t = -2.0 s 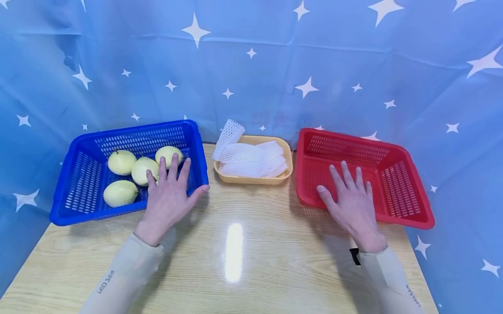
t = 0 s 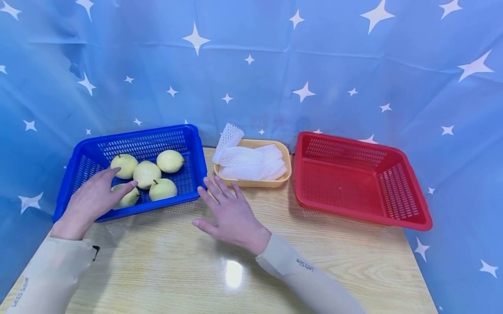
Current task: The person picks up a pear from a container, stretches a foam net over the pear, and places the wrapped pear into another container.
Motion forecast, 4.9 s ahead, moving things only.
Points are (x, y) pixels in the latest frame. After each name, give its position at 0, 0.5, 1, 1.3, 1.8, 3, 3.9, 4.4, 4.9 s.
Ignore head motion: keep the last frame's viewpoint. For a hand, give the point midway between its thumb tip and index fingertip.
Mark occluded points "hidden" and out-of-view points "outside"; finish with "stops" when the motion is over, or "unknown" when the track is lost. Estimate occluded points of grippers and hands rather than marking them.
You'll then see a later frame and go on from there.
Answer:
pale yellow-green pear: (126, 195) (126, 195) (128, 193) (124, 192) (120, 177) (198, 194) (238, 212) (245, 216) (249, 217)
left hand: (132, 176) (139, 184) (139, 197) (137, 192) (133, 173) (208, 191) (247, 208) (255, 213) (259, 215)
right hand: (203, 204) (196, 207) (196, 208) (197, 208) (197, 207) (255, 198) (258, 212) (257, 218) (261, 218)

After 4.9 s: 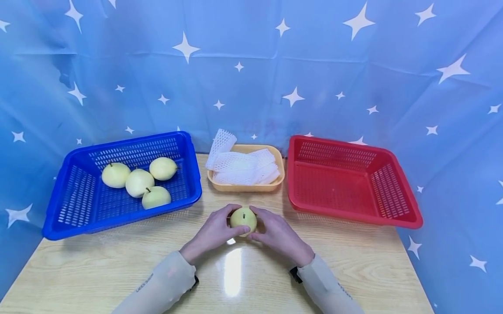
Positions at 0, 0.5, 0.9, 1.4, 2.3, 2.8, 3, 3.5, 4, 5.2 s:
white foam net sleeve: hidden hidden hidden hidden (247, 170) (251, 169) (254, 170) (262, 183) (256, 195) (235, 211)
left hand: (253, 218) (248, 215) (240, 206) (241, 202) (238, 199) (236, 195) (232, 186) (243, 184) (241, 185) (247, 192)
right hand: (255, 221) (257, 220) (266, 208) (260, 183) (254, 176) (270, 166) (278, 167) (290, 177) (283, 194) (252, 190)

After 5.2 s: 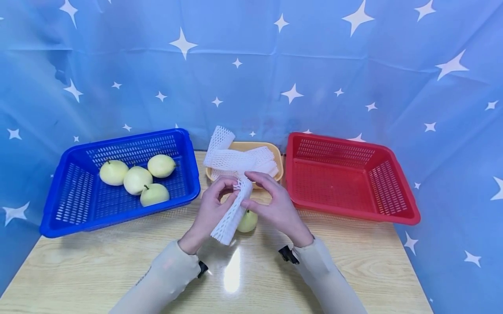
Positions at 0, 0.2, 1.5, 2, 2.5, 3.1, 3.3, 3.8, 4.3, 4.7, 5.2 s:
white foam net sleeve: (233, 208) (233, 211) (245, 207) (247, 214) (247, 216) stops
left hand: (245, 190) (243, 189) (235, 194) (238, 201) (238, 203) (238, 202) (238, 203) (236, 207) (236, 208) (235, 213) (235, 217)
right hand: (250, 187) (251, 191) (268, 194) (266, 202) (266, 204) (266, 204) (266, 205) (265, 207) (266, 207) (266, 211) (264, 212)

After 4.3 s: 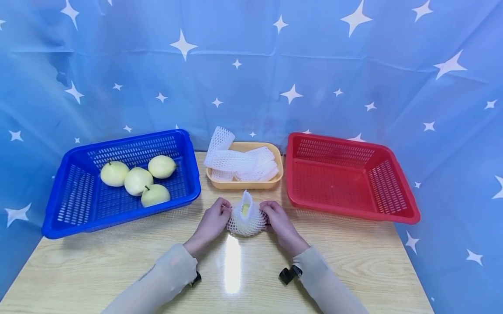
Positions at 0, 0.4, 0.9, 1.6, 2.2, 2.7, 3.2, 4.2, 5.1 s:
pale yellow-green pear: (247, 217) (247, 217) (247, 217) (247, 217) (247, 217) (246, 217) (246, 218) (240, 202) (239, 199)
white foam net sleeve: (247, 217) (247, 216) (247, 218) (246, 220) (246, 220) (246, 219) (246, 219) (240, 202) (239, 200)
left hand: (236, 209) (235, 213) (236, 217) (234, 221) (238, 215) (250, 215) (250, 219) (241, 197) (241, 196)
right hand: (266, 207) (266, 211) (265, 212) (265, 217) (266, 215) (257, 219) (256, 220) (259, 212) (257, 220)

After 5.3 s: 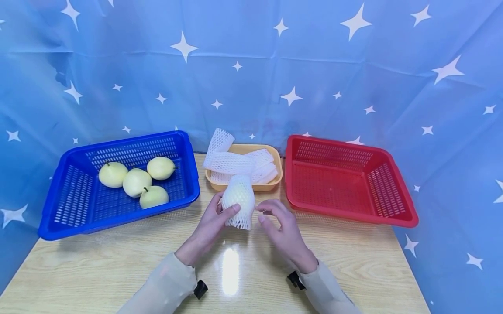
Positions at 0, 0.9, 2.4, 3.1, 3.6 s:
pale yellow-green pear: (238, 201) (251, 199) (252, 196) (283, 196) (320, 191)
white foam net sleeve: (238, 202) (251, 200) (252, 198) (283, 197) (320, 192)
left hand: (241, 198) (243, 203) (248, 219) (255, 199) (296, 215)
right hand: (263, 213) (265, 189) (260, 190) (293, 190) (332, 186)

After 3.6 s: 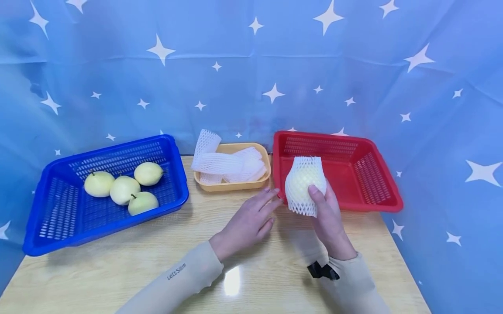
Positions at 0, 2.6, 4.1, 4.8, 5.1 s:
pale yellow-green pear: (305, 185) (349, 176) stops
white foam net sleeve: (305, 186) (349, 177) stops
left hand: (284, 210) (290, 211) (214, 189) (150, 178) (138, 179)
right hand: (316, 179) (346, 165) (304, 184) (257, 206) (230, 211)

